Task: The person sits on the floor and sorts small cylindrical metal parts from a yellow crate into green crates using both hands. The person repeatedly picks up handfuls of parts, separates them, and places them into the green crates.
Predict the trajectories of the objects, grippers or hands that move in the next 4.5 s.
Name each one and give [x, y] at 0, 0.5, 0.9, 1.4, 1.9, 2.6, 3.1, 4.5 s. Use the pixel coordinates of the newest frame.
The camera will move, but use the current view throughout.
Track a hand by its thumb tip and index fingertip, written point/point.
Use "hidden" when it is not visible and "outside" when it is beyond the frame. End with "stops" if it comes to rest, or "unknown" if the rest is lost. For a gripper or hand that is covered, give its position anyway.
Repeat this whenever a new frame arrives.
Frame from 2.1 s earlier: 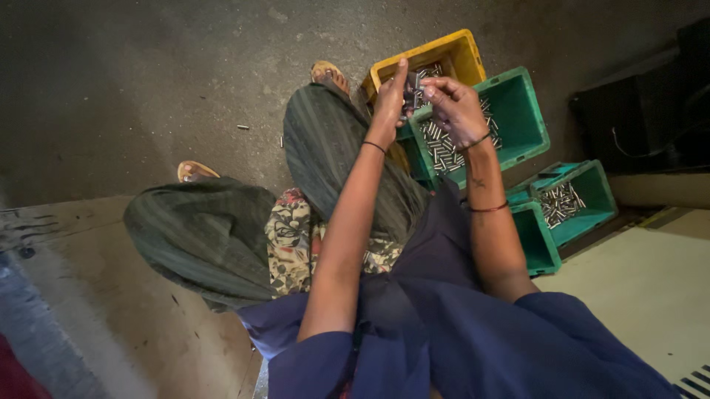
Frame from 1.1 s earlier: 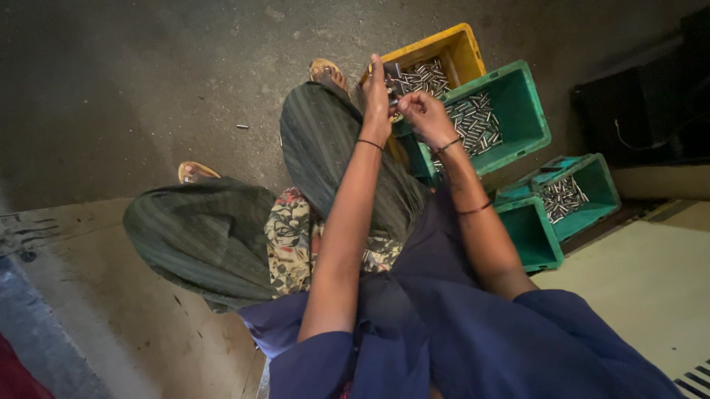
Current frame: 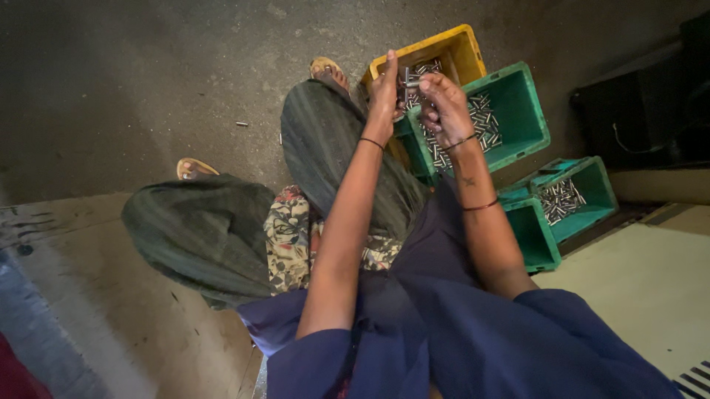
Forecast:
flat slotted metal gauge: [403, 86] [406, 86] [408, 84] [400, 71] [403, 70] [402, 71] [400, 70] [400, 86]
handful of small metal pins: [428, 102] [430, 106] [427, 100] [407, 109] hidden hidden hidden [423, 109]
left hand: [390, 53]/[393, 87] [396, 55]/[401, 85] [399, 55]/[406, 82] [380, 60]/[394, 73] [385, 67]/[396, 79] [383, 66]/[390, 76] [381, 67]/[388, 75] [388, 56]/[399, 83]
right hand: [425, 85]/[424, 82] [424, 87]/[425, 86] [426, 84]/[428, 79] [405, 98]/[405, 98] [396, 100]/[403, 94] [393, 103]/[397, 97] [390, 107]/[388, 100] [422, 88]/[414, 83]

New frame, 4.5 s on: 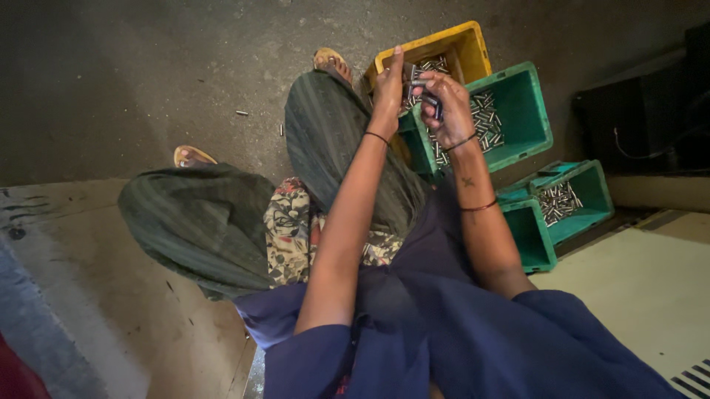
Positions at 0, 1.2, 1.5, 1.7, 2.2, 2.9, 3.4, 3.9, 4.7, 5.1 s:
flat slotted metal gauge: [408, 80] [393, 59] [394, 58] [397, 63] [410, 80] [411, 77] [417, 73] [422, 69] [393, 75] [403, 75]
handful of small metal pins: [432, 104] [399, 105] [400, 107] [414, 108] [418, 106] hidden hidden hidden [467, 76] [441, 88]
left hand: [397, 48]/[407, 77] [381, 58]/[398, 65] [380, 59]/[396, 67] [378, 63]/[388, 72] [394, 56]/[401, 85] [406, 46]/[419, 74] outside/[440, 26] [419, 34]/[428, 69] [375, 65]/[385, 78] [387, 70]/[399, 74]
right hand: [432, 82]/[424, 77] [398, 101]/[399, 98] [401, 93]/[400, 94] [413, 83]/[411, 83] [414, 92]/[413, 86] [427, 80]/[419, 74] [441, 51]/[434, 48] [435, 70]/[426, 71] [480, 57]/[475, 57] [471, 54]/[469, 46]

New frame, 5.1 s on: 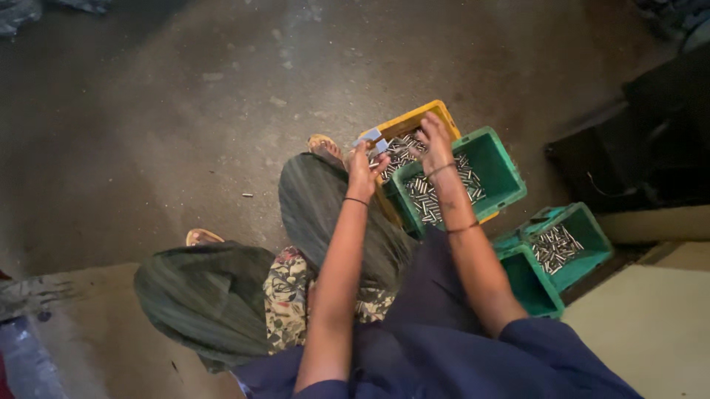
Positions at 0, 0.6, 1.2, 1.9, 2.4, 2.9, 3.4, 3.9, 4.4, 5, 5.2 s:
flat slotted metal gauge: [375, 142] [373, 137] [376, 134] [380, 139] [385, 145] [395, 139] [402, 141] [406, 141] [421, 146] [432, 162] [424, 167]
handful of small metal pins: hidden [375, 157] [375, 162] [394, 145] [396, 153] [400, 154] hidden hidden hidden hidden [425, 180]
left hand: [361, 139]/[372, 141] [365, 137]/[373, 139] [363, 128]/[376, 133] [361, 128]/[373, 136] [371, 126]/[384, 145] [384, 122]/[395, 144] [390, 123]/[405, 138] [389, 126]/[406, 140] [403, 126]/[414, 133] [417, 141]/[431, 147] [418, 145]/[431, 161]
right hand: [428, 121]/[427, 115] [373, 167]/[378, 150] [373, 162]/[380, 154] [404, 139]/[393, 134] [394, 146]/[391, 140] [401, 147]/[399, 140] [406, 145]/[402, 139] [406, 159]/[412, 147] [416, 163]/[426, 149] [451, 164]/[441, 164] [434, 171]/[433, 166]

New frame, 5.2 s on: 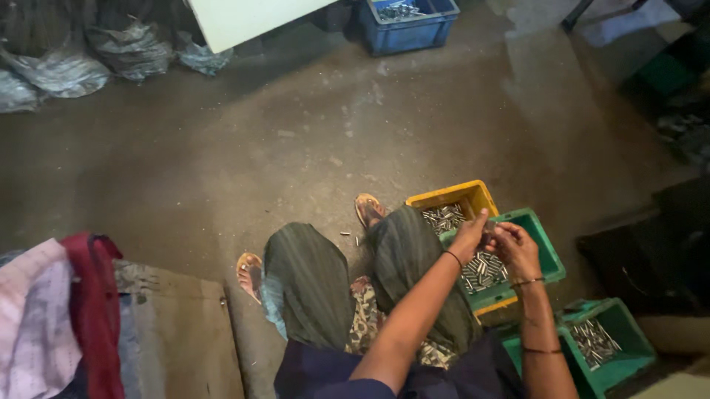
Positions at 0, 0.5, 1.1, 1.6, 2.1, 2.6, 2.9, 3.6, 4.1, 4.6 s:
flat slotted metal gauge: [488, 229] [481, 228] [484, 224] [484, 227] [482, 230] [471, 216] [471, 216] [472, 225] stops
left hand: [486, 210]/[495, 225] [482, 204]/[487, 224] [479, 202]/[488, 223] [480, 206]/[491, 225] [479, 206]/[491, 222] [457, 202]/[481, 206] [456, 200]/[484, 209] [467, 199]/[482, 214] [468, 200]/[479, 218] [471, 198]/[478, 221]
right hand: [503, 232]/[500, 229] [490, 233]/[488, 228] [505, 226]/[499, 226] [593, 217]/[582, 228] [507, 212]/[501, 214] [505, 233]/[497, 230] [476, 227]/[478, 229] [486, 229]/[480, 223] stops

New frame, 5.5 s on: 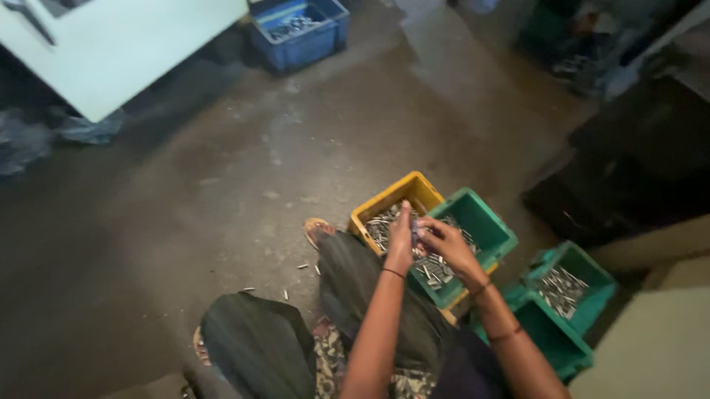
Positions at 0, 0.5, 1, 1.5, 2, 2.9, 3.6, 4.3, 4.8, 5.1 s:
flat slotted metal gauge: [414, 227] [414, 226] [412, 223] [412, 224] [414, 229] [411, 227] [399, 212] [399, 217] [406, 225] [406, 226]
left hand: [403, 204]/[416, 221] [406, 203]/[422, 220] [404, 203]/[423, 218] [405, 203]/[423, 218] [406, 208]/[421, 227] [402, 205]/[420, 221] [382, 205]/[406, 209] [383, 202]/[401, 210] [391, 202]/[409, 211] [396, 202]/[407, 219]

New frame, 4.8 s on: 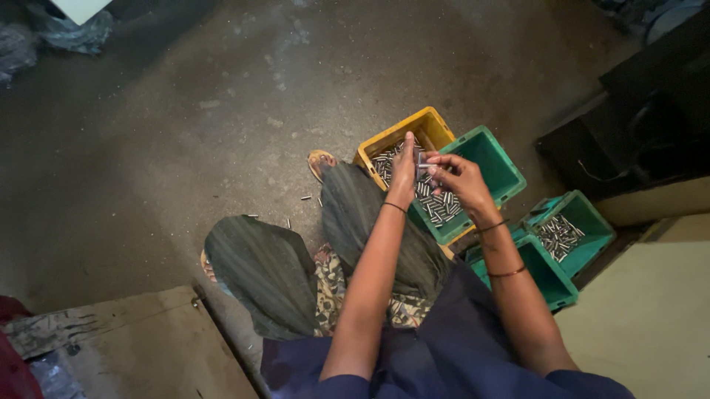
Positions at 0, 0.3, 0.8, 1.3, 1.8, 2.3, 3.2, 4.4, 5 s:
flat slotted metal gauge: [419, 163] [420, 163] [403, 153] [410, 151] [412, 152] stops
handful of small metal pins: [433, 173] [433, 175] [425, 138] hidden hidden hidden hidden hidden hidden
left hand: [407, 136]/[424, 148] [411, 136]/[421, 156] [383, 142]/[406, 148] [391, 144]/[408, 149] [392, 144]/[407, 150] [392, 144]/[406, 153] [395, 143]/[408, 151] [398, 141]/[410, 151] [398, 142]/[413, 147]
right hand: [433, 170]/[430, 163] [430, 169]/[425, 162] [435, 123]/[438, 119] [429, 208]/[428, 200] [428, 208]/[431, 205] stops

